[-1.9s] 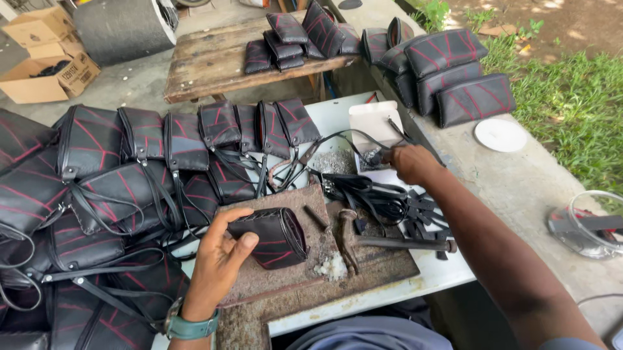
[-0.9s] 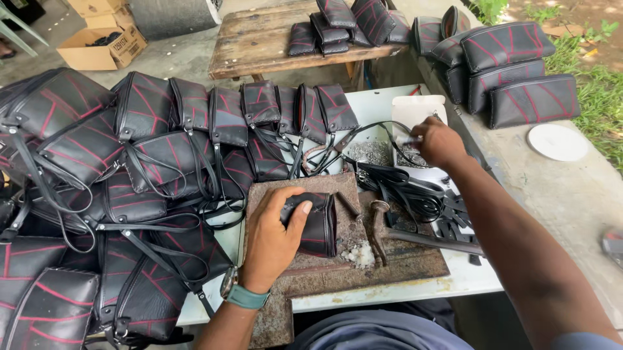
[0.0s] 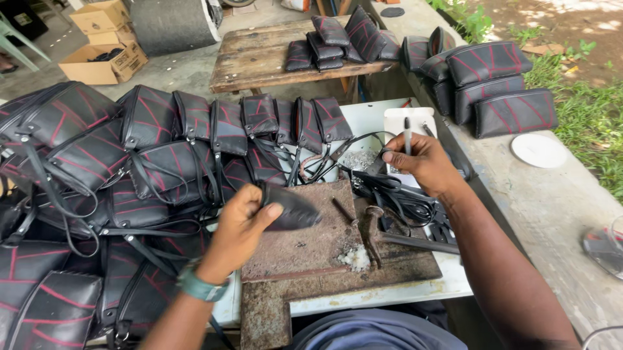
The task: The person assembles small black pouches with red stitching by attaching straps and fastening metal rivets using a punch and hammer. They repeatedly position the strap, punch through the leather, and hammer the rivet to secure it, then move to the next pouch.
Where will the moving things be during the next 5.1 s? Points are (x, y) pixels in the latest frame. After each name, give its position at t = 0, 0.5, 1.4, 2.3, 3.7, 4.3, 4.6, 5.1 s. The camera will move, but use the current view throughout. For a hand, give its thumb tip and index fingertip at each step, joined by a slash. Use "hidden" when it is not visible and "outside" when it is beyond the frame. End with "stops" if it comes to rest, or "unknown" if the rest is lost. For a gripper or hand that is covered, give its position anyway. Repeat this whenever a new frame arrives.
black pouch with red stitching: (287, 207) (306, 213) (313, 211) (313, 217) (285, 221) (308, 208) (311, 211) (316, 202)
marker pen: (407, 139) (408, 201) (363, 221) (363, 227) (356, 223) (389, 235) (384, 234) (389, 231)
small black leather tab: hidden hidden (304, 208) (309, 219) (307, 217) (328, 212) (328, 213) (333, 204)
left hand: (278, 207)/(272, 207) (292, 215)/(305, 206) (305, 220)/(307, 225) (284, 218)/(301, 217) (309, 226)/(309, 222) (330, 222)/(331, 220) (335, 222)/(338, 209) (340, 215)/(343, 207)
right hand: (386, 157)/(386, 152) (366, 211)/(368, 208) (322, 227)/(328, 224) (324, 234)/(330, 229) (323, 228)/(327, 217) (344, 222)/(350, 213) (346, 223)/(350, 215) (355, 219)/(358, 212)

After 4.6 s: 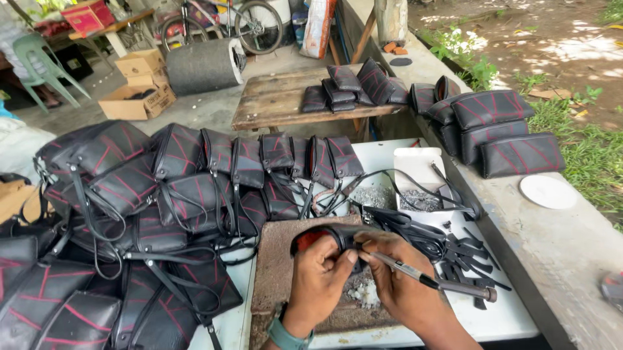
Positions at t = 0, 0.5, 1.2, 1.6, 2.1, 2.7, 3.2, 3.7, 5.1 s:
black pouch with red stitching: (331, 240) (336, 232) (347, 221) (346, 223) (345, 224) (349, 226) (346, 239) (347, 241) (339, 254)
marker pen: (404, 268) (408, 265) (423, 282) (421, 289) (411, 286) (407, 281) (425, 260) (415, 270) (433, 167)
left hand: (354, 253)/(358, 240) (359, 246)/(362, 239) (358, 233)/(356, 229) (355, 231)/(353, 230) (351, 230)/(350, 226) (358, 235)/(356, 232) (367, 253)/(373, 240) (368, 254)/(373, 245) (331, 253)/(327, 269)
right hand: (366, 254)/(370, 246) (375, 251)/(378, 244) (375, 263)/(381, 257) (371, 259)/(379, 256) (367, 259)/(374, 256) (370, 260)/(381, 254) (384, 255)/(395, 250) (377, 257)/(384, 251) (441, 188)/(448, 183)

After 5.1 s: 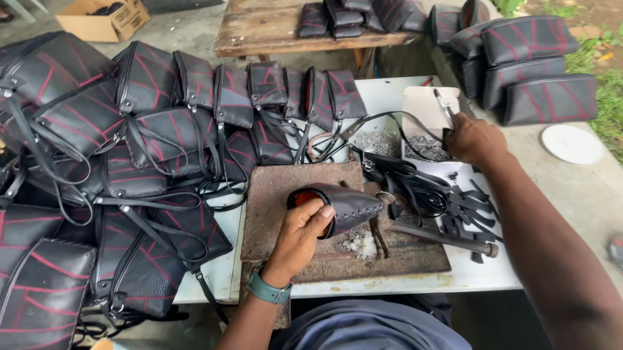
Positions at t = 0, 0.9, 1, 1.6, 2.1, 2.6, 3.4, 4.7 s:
black pouch with red stitching: (339, 208) (351, 332) (352, 331) (416, 296) (427, 285) (544, 293) (552, 312) (436, 296)
marker pen: (445, 109) (424, 130) stops
left hand: (330, 208)/(326, 224) (345, 295)/(356, 293) (347, 294)/(351, 297) (343, 151)/(342, 149) (348, 149)/(342, 148) (424, 205)/(424, 205) (452, 212)/(446, 213) (320, 185)/(318, 179)
right hand: (451, 133)/(459, 127) outside outside (454, 333)/(450, 303) (463, 322)/(456, 297) outside outside (480, 304)/(479, 269)

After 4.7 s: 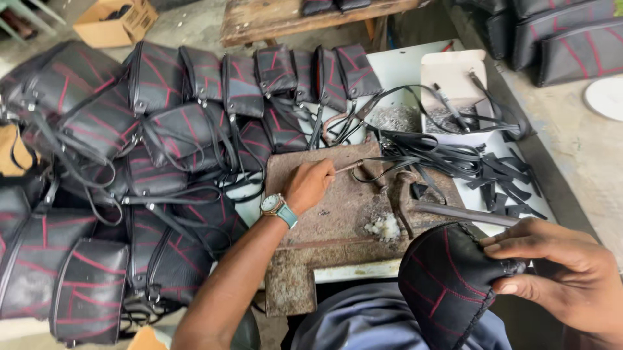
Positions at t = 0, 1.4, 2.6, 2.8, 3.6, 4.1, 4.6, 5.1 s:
black pouch with red stitching: (453, 282) (264, 319) (275, 323) (275, 323) (271, 318) (275, 321) stops
metal claw hammer: (436, 209) (436, 209) (436, 209) (436, 209) (429, 186) (385, 195) (382, 106) (281, 241)
thin metal hole punch: (346, 168) (274, 220) (248, 289) (246, 288) (251, 294) (257, 296) (257, 299) (265, 289)
black leather wrist strap: (375, 169) (375, 169) (375, 169) (375, 169) (375, 169) (354, 202) (267, 205) (267, 205)
left hand: (333, 176)/(331, 170) (272, 234)/(271, 232) (261, 295)/(258, 291) (261, 295)/(258, 292) (262, 298)/(258, 295) (265, 304)/(261, 298) (268, 305)/(266, 301) (268, 299)/(267, 286)
right hand: (500, 289)/(497, 254) (293, 344)/(264, 330) (305, 333)/(273, 315) (304, 334)/(272, 316) (446, 203)/(453, 211) (378, 198)/(381, 197) (382, 127)/(398, 117) (309, 239)/(283, 210)

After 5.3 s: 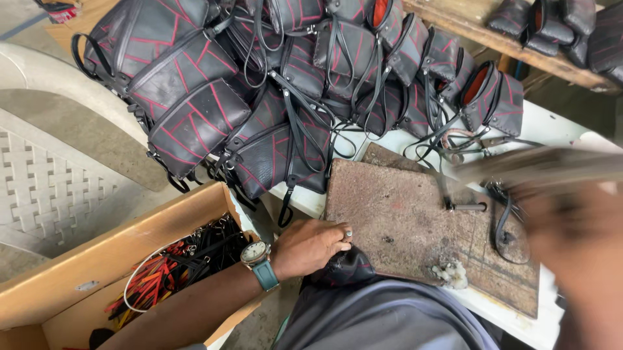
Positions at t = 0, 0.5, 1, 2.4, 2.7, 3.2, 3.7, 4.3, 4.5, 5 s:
metal claw hammer: (545, 170) (464, 216) (473, 231) (473, 231) (473, 231) (473, 231) (489, 228) (509, 201) (573, 244) (483, 244)
thin metal hole punch: (347, 235) (341, 238) (325, 224) (342, 233) (341, 234) (350, 245) (351, 247) (355, 248) (354, 247) (347, 244)
left hand: (347, 248)/(347, 233) (343, 247)/(340, 239) (343, 235)/(332, 226) (352, 249)/(347, 246) (352, 251)/(347, 246) (356, 259)/(349, 251) (358, 255)/(354, 248) (353, 261)/(351, 252) (354, 261)/(350, 253) (349, 256)/(344, 250)
right hand: (494, 216)/(493, 192) (479, 232)/(472, 208) (391, 284)/(389, 253) (375, 295)/(353, 274) (375, 296)/(352, 275) (410, 267)/(408, 250) (490, 249)/(496, 227) (477, 226)/(486, 212) (485, 237)/(488, 234) (488, 263)/(492, 239)

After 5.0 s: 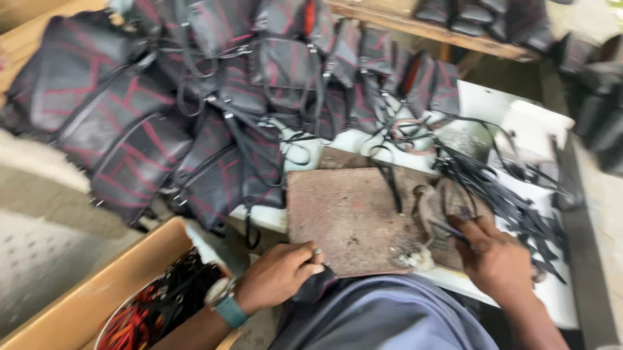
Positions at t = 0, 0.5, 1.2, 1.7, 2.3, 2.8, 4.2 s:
black pouch with red stitching: (313, 286) (309, 295) hidden hidden (405, 211) (383, 225) (411, 192)
metal claw hammer: (446, 227) (446, 243) (477, 256) stops
thin metal hole punch: (317, 254) (289, 278) hidden hidden hidden hidden hidden
left hand: (321, 265)/(316, 260) (305, 285)/(303, 279) (307, 264)/(309, 251) (329, 268)/(341, 246) (401, 224)/(403, 197) (388, 224)/(381, 197) (437, 189)/(427, 161)
right hand: (453, 243)/(452, 220) (437, 262)/(452, 220) (348, 274)/(345, 262) (524, 213)/(516, 198) (538, 206)/(539, 206) (479, 158)/(479, 160) (414, 217)/(415, 210)

